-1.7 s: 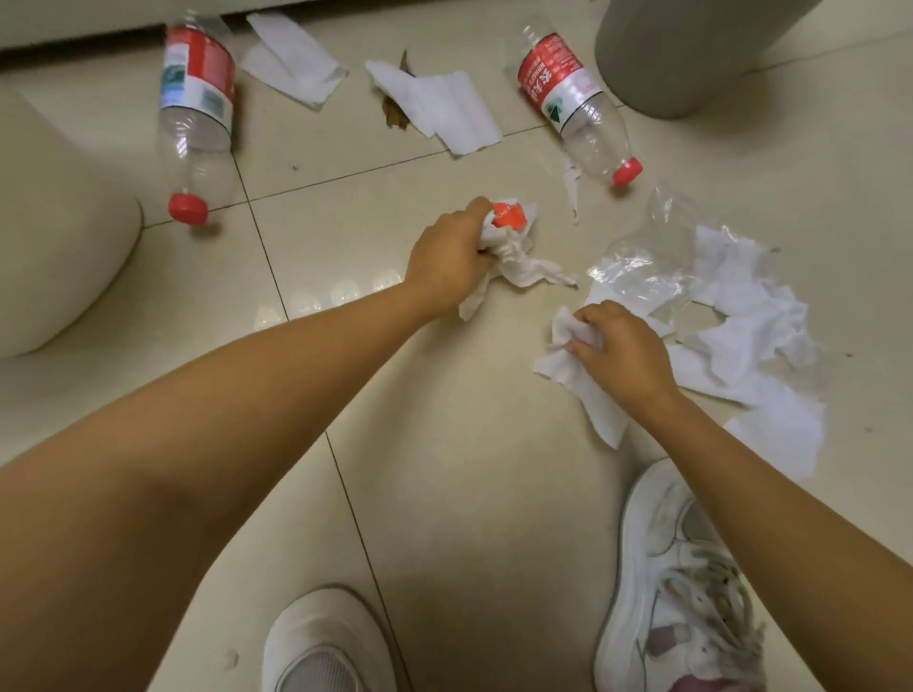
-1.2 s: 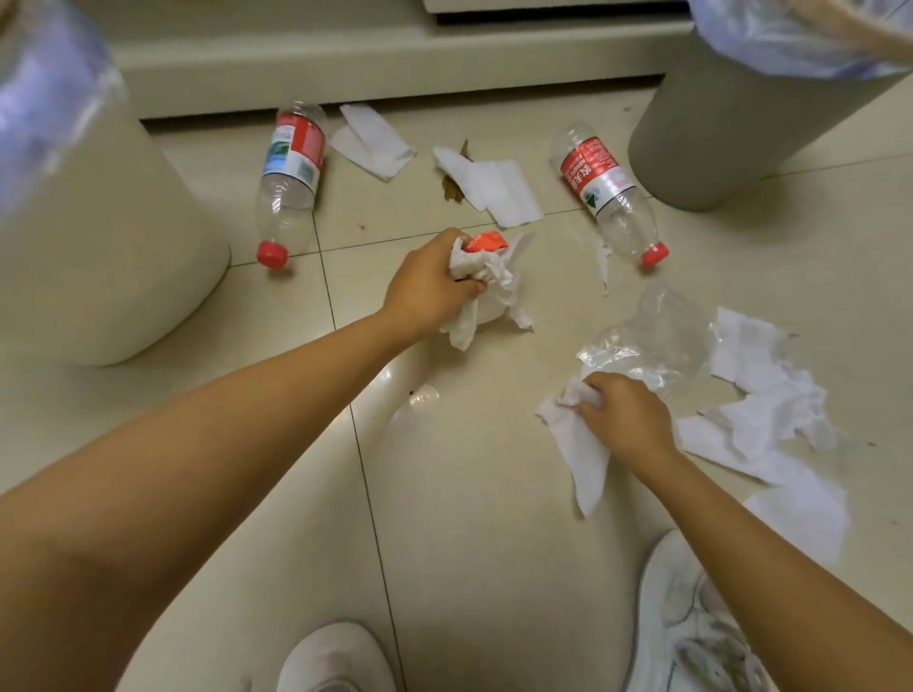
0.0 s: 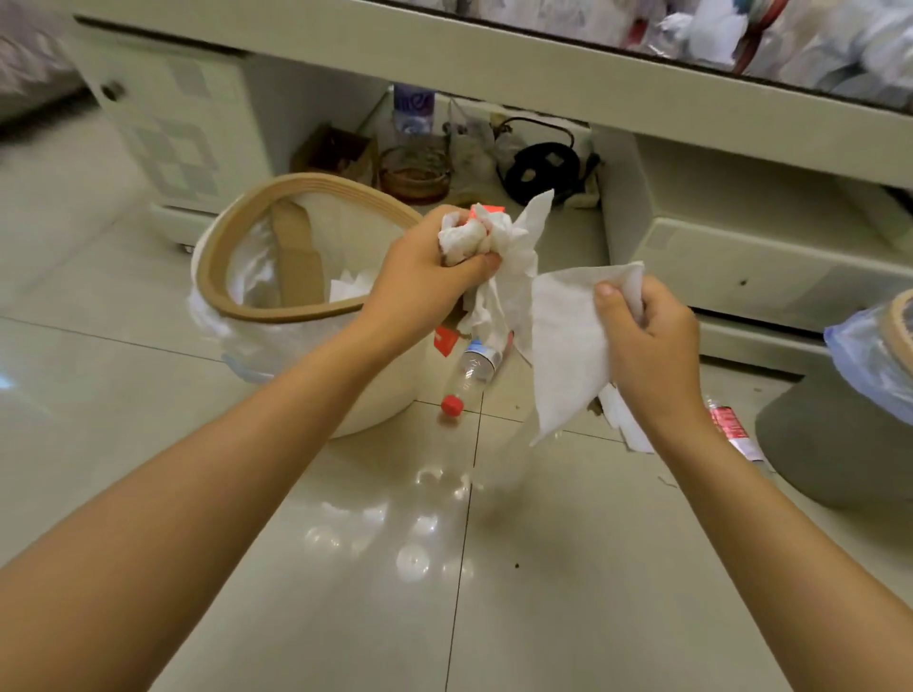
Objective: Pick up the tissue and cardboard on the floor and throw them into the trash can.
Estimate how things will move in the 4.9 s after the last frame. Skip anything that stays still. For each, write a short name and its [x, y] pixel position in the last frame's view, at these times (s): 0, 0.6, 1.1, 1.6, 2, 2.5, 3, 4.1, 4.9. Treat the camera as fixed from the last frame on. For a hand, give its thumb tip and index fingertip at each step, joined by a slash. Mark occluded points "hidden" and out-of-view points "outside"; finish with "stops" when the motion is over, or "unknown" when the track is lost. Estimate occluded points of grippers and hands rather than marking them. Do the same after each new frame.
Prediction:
crumpled tissue with red-taped cardboard: [492, 268] [301, 200] [266, 198] [351, 287] [341, 282] stops
white tissue sheet: [573, 335] [368, 132] [327, 218] [355, 239] [300, 291] hidden hidden hidden hidden
clear plastic wrapper: hidden [441, 275] [421, 342] [425, 344] [482, 442] [534, 531] [508, 549] [609, 433] [626, 458]
folded white tissue: [541, 348] [541, 348] [541, 348] [541, 348] [541, 348] [541, 348] [541, 348] [543, 344] [594, 376]
long folded white tissue: [628, 417] [628, 417] [628, 417] [628, 417] [628, 417] [628, 417] [628, 417] [612, 397] [627, 419]
small brown cardboard scrap: [594, 397] [594, 397] [594, 397] [594, 397] [594, 397] [594, 397] [594, 397] [594, 397] [614, 384]
left hand: [497, 253]/[489, 232] [297, 164]/[281, 162] [216, 108]/[248, 119] [375, 275]/[367, 241] [291, 271]/[283, 263] [358, 266]/[328, 285] [373, 243]/[352, 272] [584, 394]/[555, 332] [607, 395]/[594, 375]
right hand: [604, 282]/[603, 317] [404, 99]/[400, 131] [368, 198]/[365, 200] [370, 214]/[364, 217] [395, 115]/[374, 106] [524, 519]/[560, 442] [511, 522]/[509, 492] [623, 428]/[624, 404] [640, 452]/[635, 437]

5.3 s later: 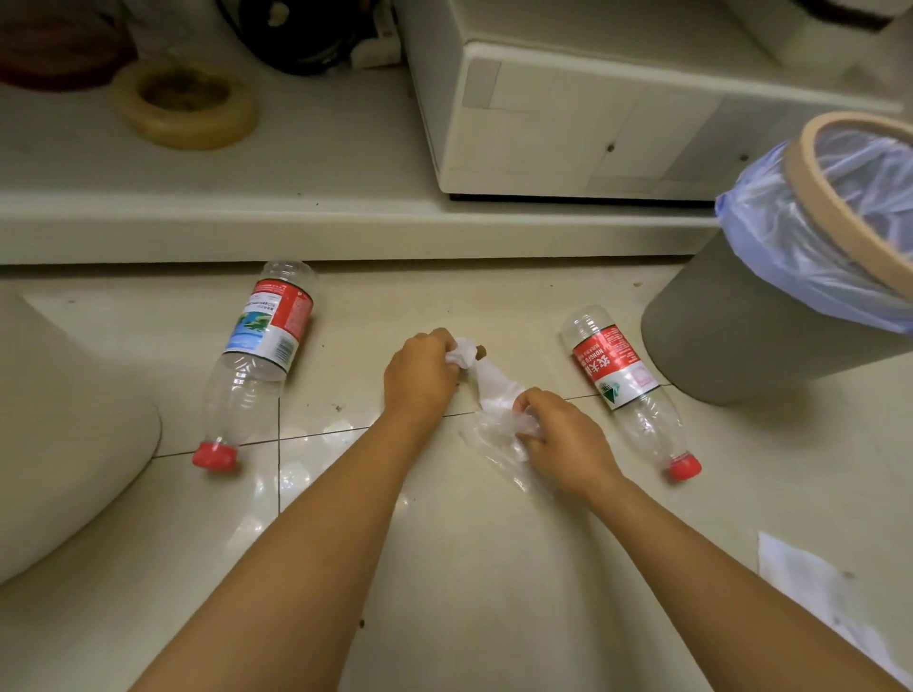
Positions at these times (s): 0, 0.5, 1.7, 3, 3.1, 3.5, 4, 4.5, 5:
clear plastic wrapper: [506, 445] [389, 365] hidden hidden hidden hidden hidden hidden hidden
folded white tissue: [459, 352] [258, 309] hidden hidden hidden hidden hidden hidden hidden
long folded white tissue: [499, 391] [341, 319] hidden hidden hidden hidden hidden hidden hidden
small brown cardboard scrap: [478, 352] [274, 325] hidden hidden hidden hidden hidden hidden hidden
crumpled white tissue: hidden hidden hidden outside outside outside outside [868, 666] outside
square white tissue: hidden hidden hidden [810, 587] [810, 587] [810, 587] [810, 587] [803, 567] [777, 609]
left hand: [445, 358]/[450, 349] [257, 333]/[275, 317] outside [604, 491]/[603, 451] [663, 529]/[661, 490] [748, 619]/[755, 565] outside/[841, 613] [822, 612]/[815, 614] [861, 542]/[891, 555]
right hand: [528, 433]/[516, 416] [390, 387]/[379, 359] outside [689, 583]/[679, 522] [737, 619]/[727, 562] outside/[812, 652] outside outside outside

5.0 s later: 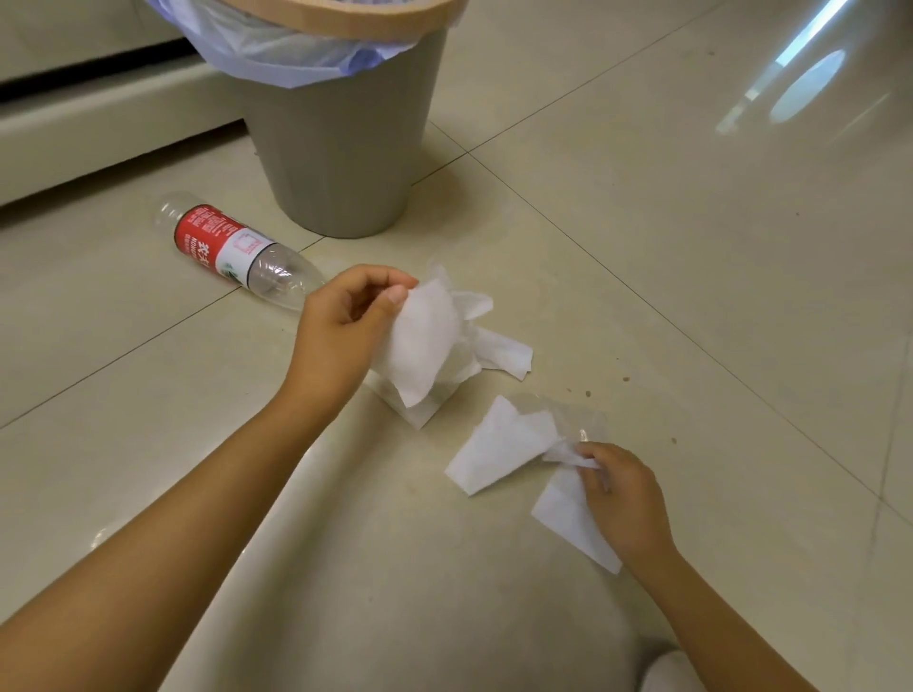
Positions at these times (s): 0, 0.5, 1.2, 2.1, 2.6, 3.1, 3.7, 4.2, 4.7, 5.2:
crumpled white tissue: [425, 340] [396, 372] [314, 478] [183, 407] outside hidden hidden hidden hidden hidden
white tissue with clear plastic film: [573, 492] [591, 433] [566, 412] [455, 457] [335, 439] hidden hidden hidden hidden hidden
folded white tissue strip: [496, 447] [496, 447] [496, 447] [459, 508] [338, 504] outside hidden hidden hidden hidden
left hand: [398, 287]/[414, 284] [414, 302]/[412, 296] [370, 449]/[336, 406] [211, 285]/[211, 332] outside unknown
right hand: [579, 468]/[568, 450] [614, 412]/[596, 412] [587, 383]/[565, 373] [425, 479]/[479, 438] [316, 449]/[346, 443] outside unknown

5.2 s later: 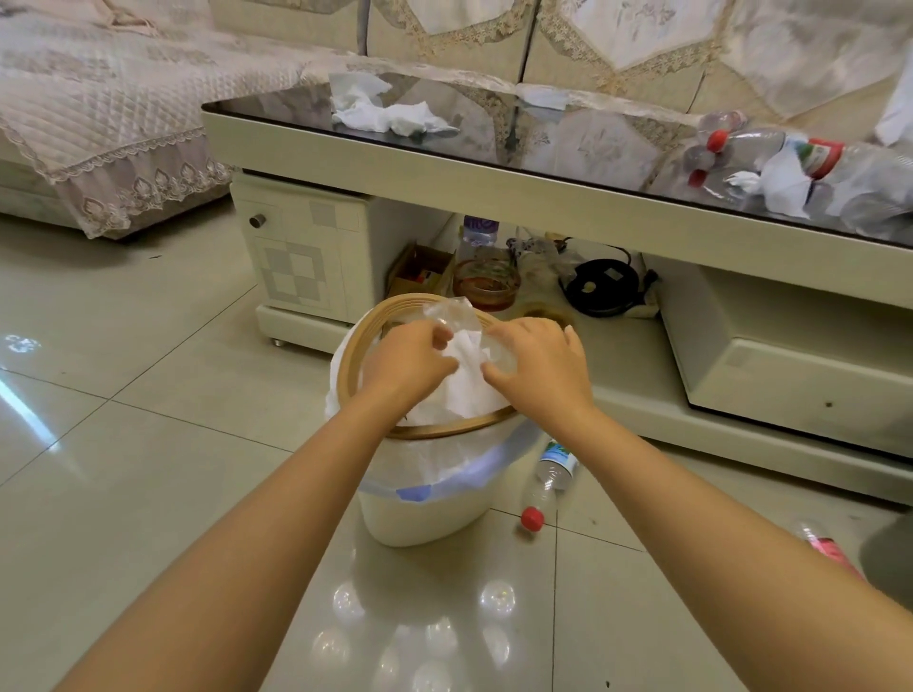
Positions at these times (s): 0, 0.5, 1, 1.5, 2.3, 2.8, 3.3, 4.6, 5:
white tissue with clear plastic film: [466, 350] [486, 364] [486, 364] [486, 364] [486, 364] [486, 364] [486, 364] hidden hidden
square white tissue: outside outside outside outside outside [814, 563] [582, 354] [697, 419] [697, 419]
small folded white tissue: outside outside outside outside outside outside [657, 389] [570, 375] [695, 455]
white trash can with tan rim: [435, 435] [435, 435] [435, 435] [435, 435] [435, 435] [435, 435] [435, 435] [551, 442] [719, 490]
left hand: [454, 354]/[450, 328] [691, 427]/[691, 399] outside outside outside [851, 582]/[850, 564] [597, 368]/[588, 358] [524, 368]/[501, 325] [661, 391]/[666, 366]
right hand: [484, 357]/[489, 323] [758, 487]/[749, 444] outside outside outside outside [663, 429]/[653, 422] [547, 410]/[554, 361] [684, 466]/[691, 451]

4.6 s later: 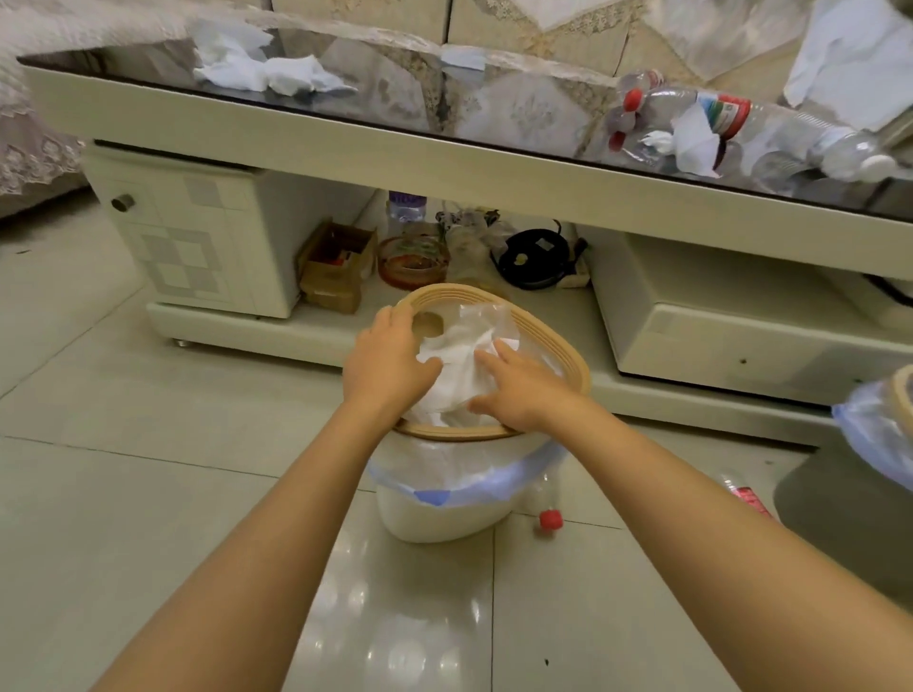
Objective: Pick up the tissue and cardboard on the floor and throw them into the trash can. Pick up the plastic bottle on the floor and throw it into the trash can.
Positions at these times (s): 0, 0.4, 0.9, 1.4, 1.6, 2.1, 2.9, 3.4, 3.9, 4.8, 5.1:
small folded white tissue: [492, 357] [625, 425] [656, 387] stops
white trash can with tan rim: [471, 431] [612, 465] [608, 451] [586, 418] [599, 403] stops
red-capped plastic bottle: [548, 497] [548, 497] [548, 497] [548, 497] [548, 497] [548, 497] [674, 446] [878, 353] outside [907, 455] [908, 445]
red-capped plastic bottle: [749, 499] [749, 499] [749, 499] [749, 499] [749, 499] [795, 556] [748, 545] [866, 411] outside outside outside
left hand: [440, 354]/[413, 309] [582, 366]/[586, 339] [581, 358]/[601, 317] [562, 338]/[569, 319] [693, 341]/[674, 330] [703, 522]/[736, 504] [712, 490]/[733, 489] [895, 351]/[907, 315] outside outside outside
right hand: [466, 397]/[473, 343] [609, 439]/[617, 421] [781, 402]/[761, 406] [784, 481]/[774, 484] [797, 477]/[787, 479] [821, 582]/[777, 565] [776, 615]/[764, 611] outside outside outside outside

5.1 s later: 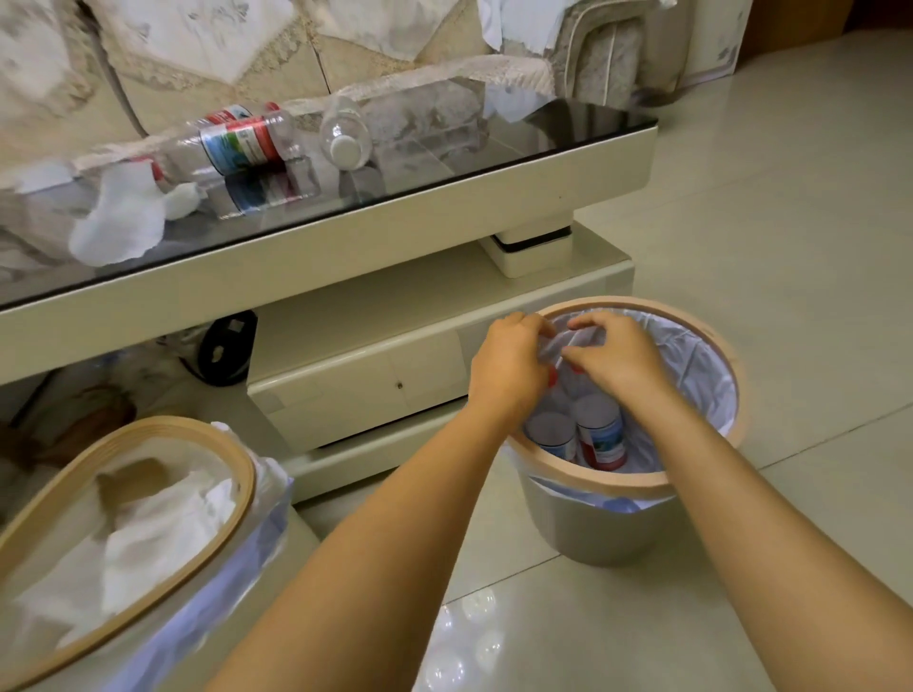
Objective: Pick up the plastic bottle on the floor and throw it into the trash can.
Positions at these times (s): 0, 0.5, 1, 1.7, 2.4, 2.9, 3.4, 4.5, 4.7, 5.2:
red-capped plastic bottle: [228, 148] [228, 148] [228, 148] [228, 148] [228, 148] [228, 148] [232, 140] [498, 117] [531, 253] [532, 329]
white-capped plastic bottle: [344, 134] [344, 134] [344, 134] [344, 134] [344, 134] [344, 134] [339, 131] [630, 98] [624, 235] [610, 347]
left hand: [550, 361]/[552, 328] [281, 300]/[271, 272] [71, 248]/[21, 220] [133, 217]/[117, 191] [173, 193]/[175, 192] [144, 163]/[147, 174] [171, 140]/[174, 136] [475, 30]/[479, 50] [526, 192]/[531, 202] [537, 290]/[537, 281]
right hand: [566, 349]/[563, 327] [318, 310]/[314, 284] [141, 243]/[159, 197] [148, 232]/[215, 218] [186, 218]/[240, 215] [221, 203]/[244, 184] [322, 184]/[329, 145] [603, 136]/[645, 103] [610, 247]/[646, 244] [598, 344]/[631, 344]

